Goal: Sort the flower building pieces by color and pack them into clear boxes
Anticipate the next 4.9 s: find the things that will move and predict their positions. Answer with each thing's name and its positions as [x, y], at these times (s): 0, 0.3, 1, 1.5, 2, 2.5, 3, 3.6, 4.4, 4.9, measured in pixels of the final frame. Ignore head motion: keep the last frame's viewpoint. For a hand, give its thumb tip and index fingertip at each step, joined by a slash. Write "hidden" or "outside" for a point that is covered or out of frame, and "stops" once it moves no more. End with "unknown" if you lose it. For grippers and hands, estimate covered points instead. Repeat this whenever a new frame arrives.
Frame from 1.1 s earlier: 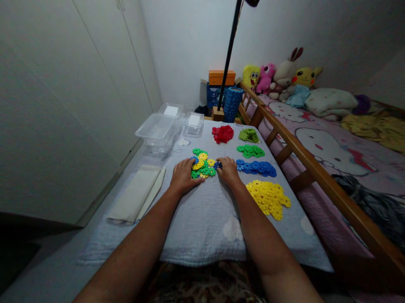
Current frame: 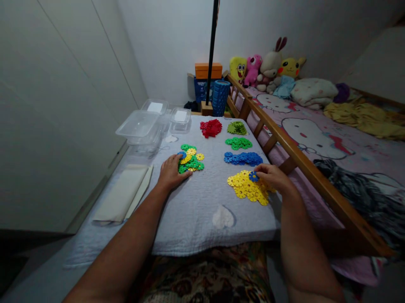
blue flower piece: [254, 177] [252, 157] [240, 154] hidden hidden hidden hidden hidden hidden hidden
green flower piece: hidden hidden hidden [200, 164] [204, 164] [234, 142] [246, 141] hidden hidden hidden
right hand: [256, 174]/[254, 174] [250, 159]/[249, 158] [241, 151]/[238, 151] [199, 167]/[198, 160] [203, 167]/[201, 164] [232, 143]/[232, 143] [243, 134]/[245, 135] [231, 139]/[230, 137] [188, 159]/[187, 154] [195, 154]/[192, 153]

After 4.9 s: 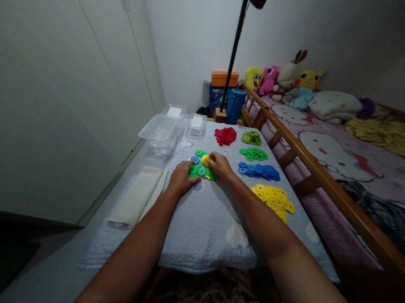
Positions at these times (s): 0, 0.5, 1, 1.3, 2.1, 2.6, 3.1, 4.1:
yellow flower piece: [206, 160] [208, 161] [258, 179] [277, 192] hidden hidden hidden hidden
green flower piece: hidden hidden hidden hidden [215, 176] [212, 176] [217, 175] [249, 152]
right hand: [210, 162]/[207, 160] [213, 162]/[210, 162] [261, 177]/[259, 175] [280, 192]/[277, 190] [235, 180]/[231, 179] [211, 181]/[208, 173] [216, 179]/[212, 168] [249, 156]/[249, 156]

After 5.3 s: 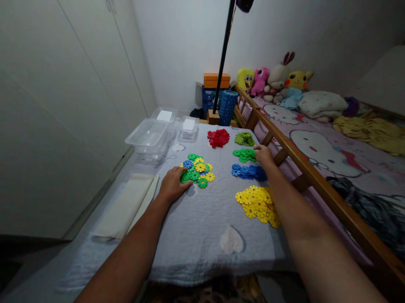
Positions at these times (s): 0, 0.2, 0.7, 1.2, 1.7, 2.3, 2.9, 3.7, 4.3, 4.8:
yellow flower piece: [200, 167] [200, 167] [200, 166] [211, 164] [270, 193] hidden hidden hidden hidden hidden
yellow flower piece: [210, 177] [210, 177] [210, 177] [210, 177] [210, 177] [210, 177] [209, 176] [267, 188] [270, 198] hidden
right hand: [255, 153]/[253, 149] [246, 151]/[244, 148] [201, 171]/[199, 162] [214, 169]/[211, 162] [263, 197]/[258, 188] [250, 197]/[246, 187] [210, 182]/[207, 173] [266, 192]/[263, 183] [268, 201]/[264, 191] [249, 193]/[244, 185]

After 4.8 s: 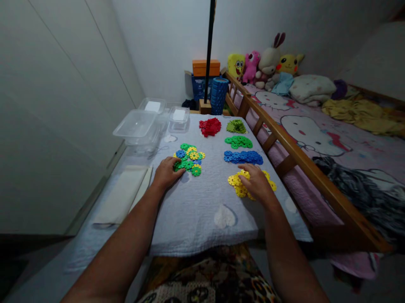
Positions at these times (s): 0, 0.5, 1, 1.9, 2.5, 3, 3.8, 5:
green flower piece: [196, 171] [196, 171] [208, 161] [232, 140] hidden hidden hidden hidden
yellow flower piece: hidden hidden [196, 170] [196, 170] [196, 170] [198, 169] [243, 179] hidden
right hand: [240, 175]/[235, 168] [194, 175]/[196, 166] [207, 165]/[205, 158] [233, 140]/[230, 140] [208, 157]/[207, 153] [197, 172]/[198, 167] [243, 183]/[238, 176] [192, 172]/[195, 165]

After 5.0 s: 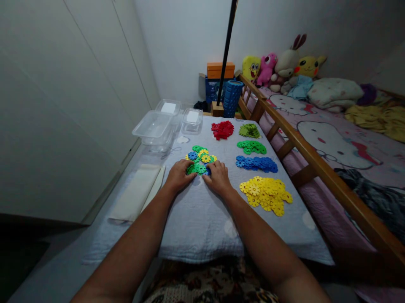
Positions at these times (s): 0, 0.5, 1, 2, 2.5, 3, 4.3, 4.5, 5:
blue flower piece: [208, 172] [233, 161] [263, 160] hidden hidden hidden hidden hidden hidden
blue flower piece: [208, 166] [208, 166] [208, 166] [208, 167] [213, 172] [245, 161] hidden hidden hidden
green flower piece: hidden hidden hidden hidden [211, 161] [211, 161] [212, 161] [212, 161] [220, 162]
right hand: [203, 176]/[206, 168] [232, 165]/[232, 157] [261, 163]/[260, 158] [210, 171]/[207, 168] [211, 175]/[211, 172] [241, 162]/[240, 155] [209, 165]/[211, 158] [209, 164]/[211, 159] [221, 166]/[222, 159]

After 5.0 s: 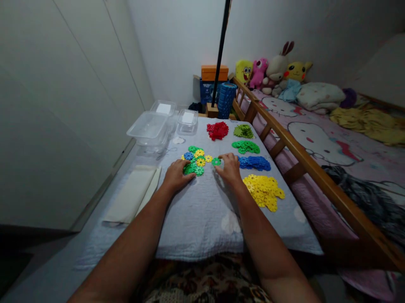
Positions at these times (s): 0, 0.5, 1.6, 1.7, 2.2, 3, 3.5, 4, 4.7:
green flower piece: [216, 162] [246, 147] hidden hidden hidden hidden hidden hidden hidden
yellow flower piece: [201, 162] [201, 162] [201, 162] [201, 162] [201, 162] [212, 159] [252, 179] hidden hidden
right hand: [217, 165]/[218, 158] [244, 150]/[245, 145] [224, 146]/[224, 141] [215, 153]/[213, 148] [204, 165]/[199, 160] [218, 159]/[214, 159] [255, 178]/[253, 177] [250, 172]/[245, 173] [206, 167]/[200, 162]

